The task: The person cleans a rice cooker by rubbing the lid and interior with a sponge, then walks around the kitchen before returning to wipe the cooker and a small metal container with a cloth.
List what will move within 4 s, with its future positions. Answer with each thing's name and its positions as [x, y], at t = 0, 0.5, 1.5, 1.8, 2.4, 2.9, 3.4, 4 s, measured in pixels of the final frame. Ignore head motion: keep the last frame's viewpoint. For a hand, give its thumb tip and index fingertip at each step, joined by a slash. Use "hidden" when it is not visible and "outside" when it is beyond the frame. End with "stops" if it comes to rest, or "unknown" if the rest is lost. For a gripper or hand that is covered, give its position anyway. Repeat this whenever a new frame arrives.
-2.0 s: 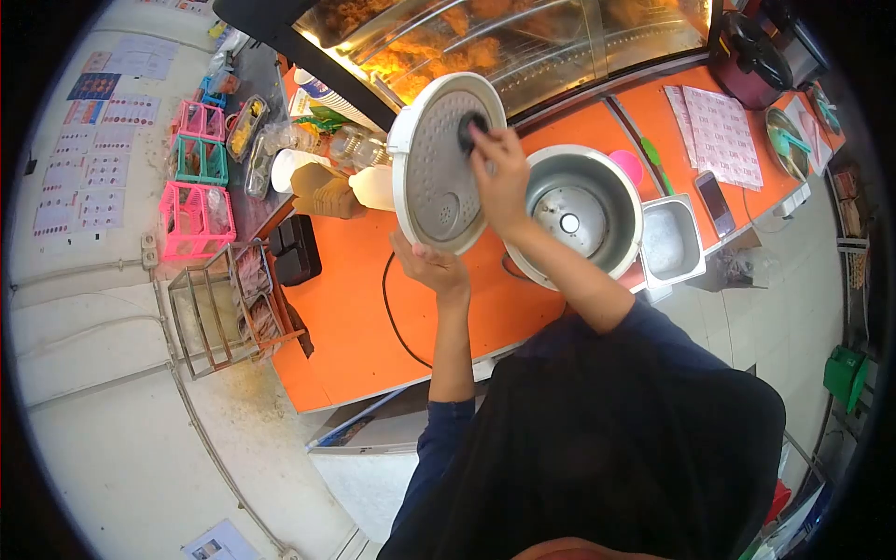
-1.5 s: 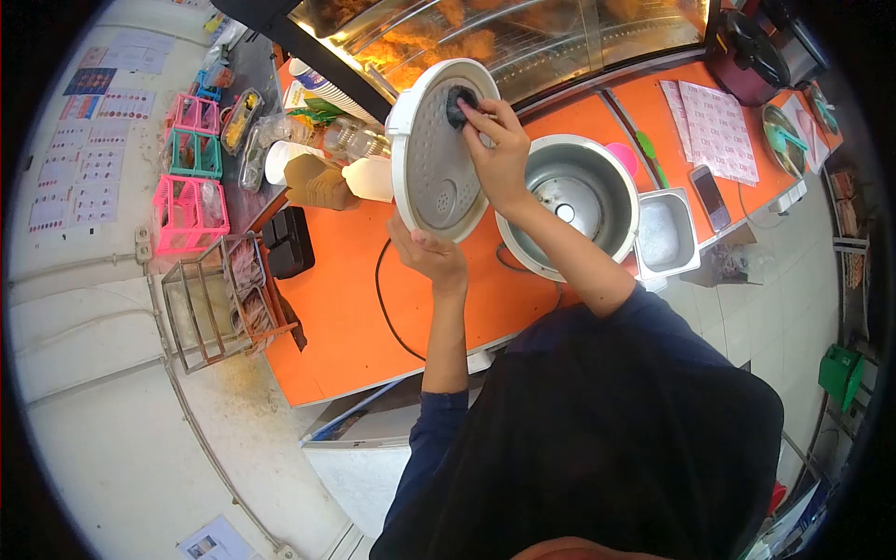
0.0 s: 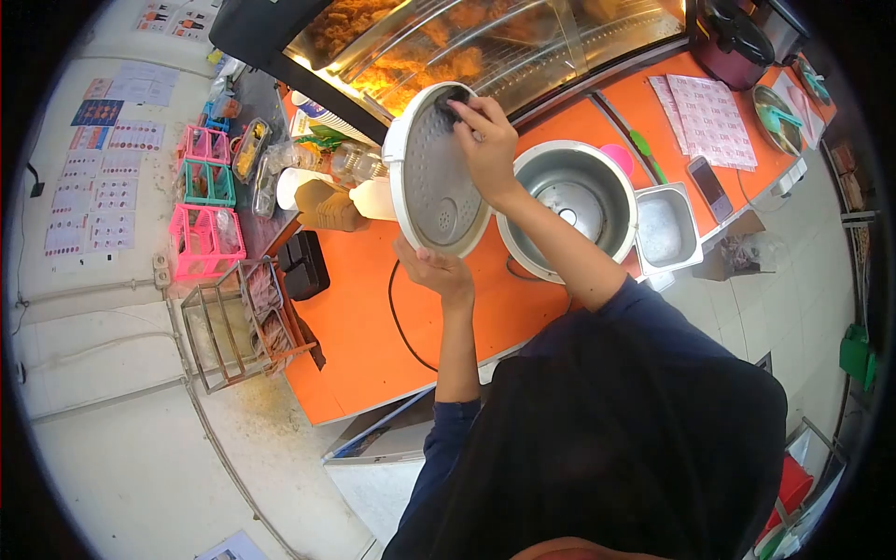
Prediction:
dark scouring sponge: [451, 108] [429, 124] [439, 225] [625, 150] [662, 234] [662, 234] hidden hidden
left hand: [418, 249]/[419, 231] [415, 250]/[414, 227] [405, 232]/[407, 206] [393, 210]/[392, 185] [437, 289]/[417, 265] [747, 383]/[738, 351] [801, 307]/[793, 284] [838, 237]/[836, 238]
right hand: [457, 122]/[454, 103] [438, 145]/[429, 125] [456, 228]/[448, 217] [635, 171]/[631, 154] [713, 246]/[711, 228] [757, 428]/[757, 386] [796, 368]/[798, 363] [822, 354]/[819, 355]

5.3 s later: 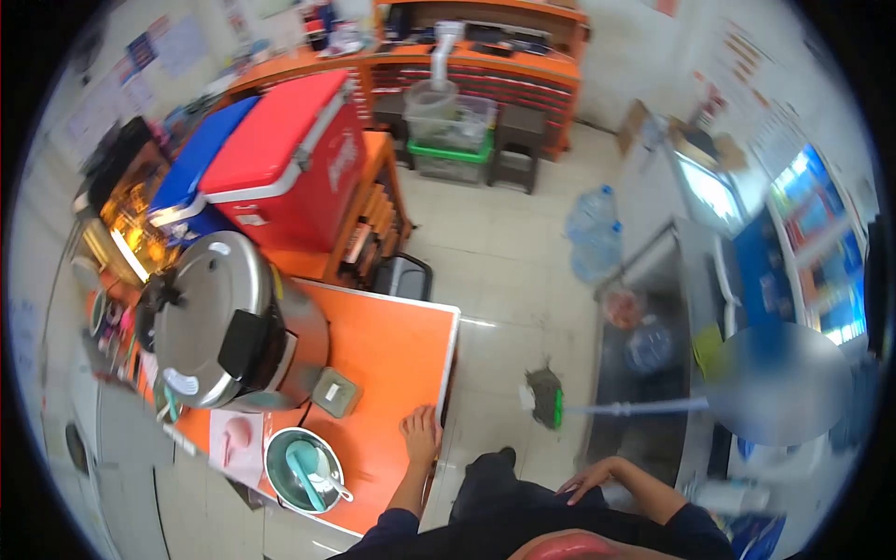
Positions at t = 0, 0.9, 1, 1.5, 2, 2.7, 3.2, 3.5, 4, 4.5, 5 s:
left hand: [438, 424]/[430, 406] [435, 226]/[436, 225] [437, 214]/[439, 215] [421, 164]/[420, 169] [419, 89]/[419, 93] [452, 114]/[452, 119] [442, 125]/[437, 130] [415, 125]/[408, 126] [359, 128]/[353, 131] [330, 128]/[320, 127] [363, 125]/[367, 130]
right hand: [565, 504]/[553, 499] [545, 184]/[530, 180] [537, 173]/[528, 170] [529, 158]/[531, 161] [522, 84]/[529, 80] [532, 56]/[538, 52] [532, 57]/[540, 55] [487, 52]/[493, 52] [384, 52]/[382, 54] [333, 57]/[332, 57] [318, 44]/[319, 46]

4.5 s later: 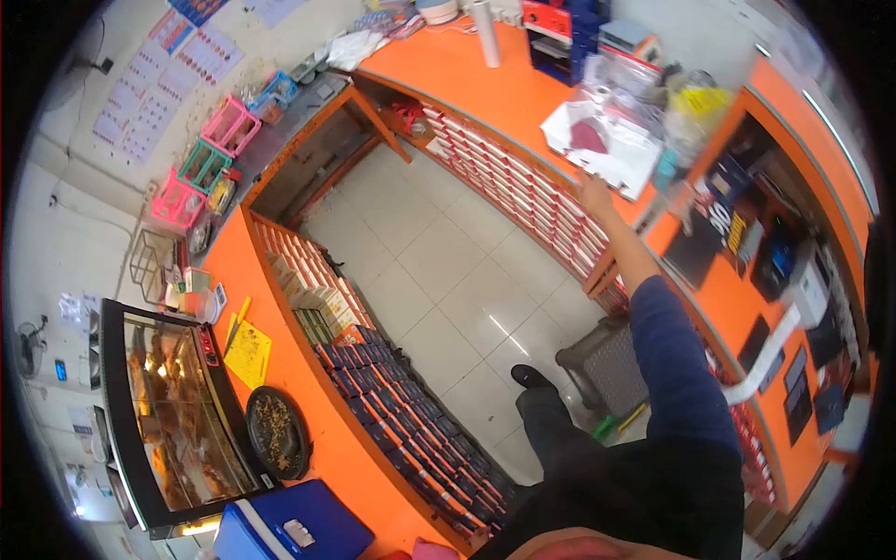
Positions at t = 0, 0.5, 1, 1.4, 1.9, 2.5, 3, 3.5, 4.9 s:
pink cloth: [588, 136] [554, 131] outside outside outside outside outside hidden outside
pink cloth: [434, 552] [434, 552] [434, 552] [437, 558] outside outside outside outside outside
left hand: [455, 506]/[440, 501] [510, 513]/[513, 514] [520, 559]/outside outside outside outside outside outside outside
right hand: [578, 187]/[576, 178] [550, 116]/[554, 117] [490, 550]/[496, 546] outside outside outside unknown

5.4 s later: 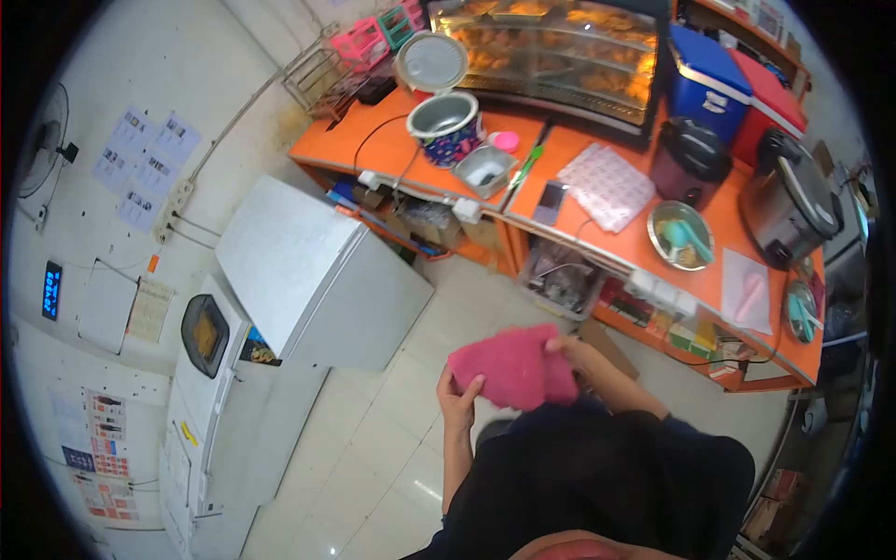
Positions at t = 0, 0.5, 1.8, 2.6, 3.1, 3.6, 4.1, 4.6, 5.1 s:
pink cloth: [514, 368] [407, 230] [416, 73] [427, 64] [460, 71] [419, 76] [413, 72] [422, 60] [431, 78]
left hand: [481, 373]/[470, 355] [365, 238]/[363, 233] [406, 43]/[415, 41] stops
right hand: [541, 357]/[513, 353] [413, 221]/[397, 222] [417, 82]/[411, 73] [424, 73]/[421, 71] [449, 81]/[459, 69] [422, 77]/[425, 71] [411, 79]/[407, 72] [426, 70]/[422, 61] [425, 89]/[427, 75]

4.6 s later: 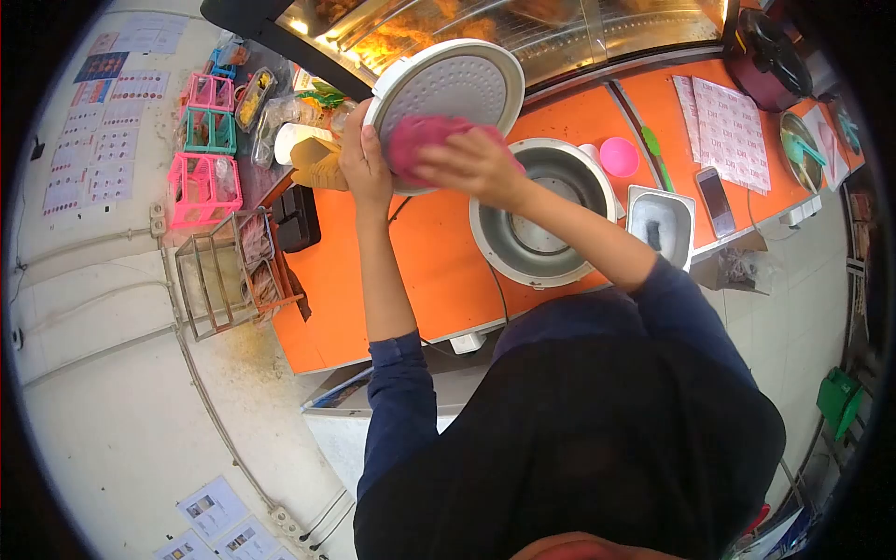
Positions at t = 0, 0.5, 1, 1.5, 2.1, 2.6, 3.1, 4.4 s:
rice cooker with hinged white lid: [532, 207] [519, 201] [517, 206] [511, 212] [526, 206] [529, 199] [533, 199] [570, 199]
pink cloth: [427, 146] [457, 160] [421, 163] [431, 153] [414, 150] [445, 89] [430, 115] [493, 105]
left hand: [365, 124]/[370, 103] [365, 127]/[372, 107] [367, 133]/[374, 110] [367, 135]/[374, 112] [368, 138]/[374, 114] [365, 138]/[370, 115] [372, 138]/[375, 116] [392, 143]/[388, 118]
right hand: [459, 158]/[437, 151] [465, 186]/[446, 160] [437, 188]/[412, 167] [442, 184]/[421, 161] [430, 165]/[406, 150] [441, 130]/[422, 100] [441, 128]/[427, 104] [487, 124]/[492, 94]

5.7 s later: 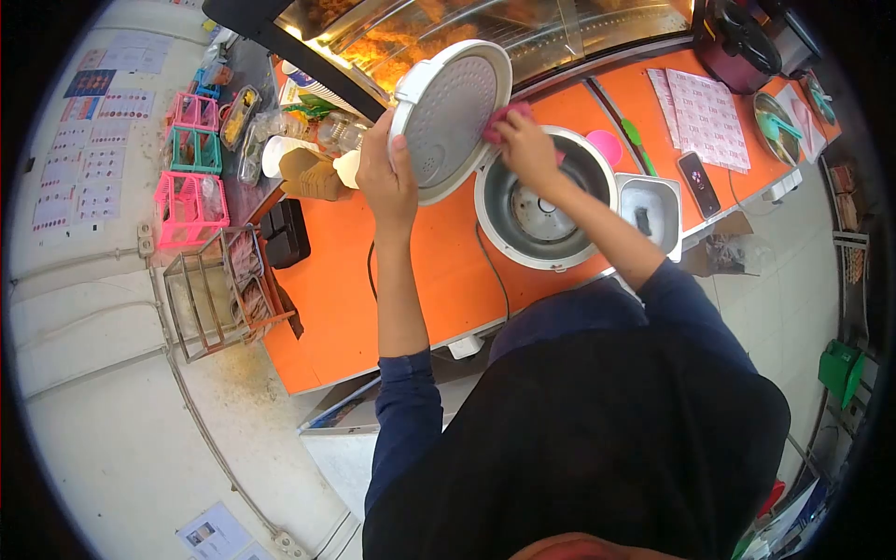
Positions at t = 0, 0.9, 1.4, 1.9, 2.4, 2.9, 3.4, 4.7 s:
pink cloth: [507, 122] [539, 149] [479, 177] [498, 169] [584, 165] [594, 165] [566, 251] [527, 228]
left hand: [398, 136]/[393, 114] [462, 198]/[449, 184] [478, 208]/[481, 197] [477, 209]/[478, 199] [477, 209]/[477, 200] [464, 187]/[466, 179] [463, 185]/[466, 177] [454, 187]/[466, 170]
right hand: [502, 142]/[497, 133] [533, 161]/[521, 147] [497, 174]/[484, 163] [505, 164]/[489, 155] [579, 144]/[571, 136] [600, 169]/[583, 158] [575, 249]/[560, 241] [513, 221]/[502, 218]

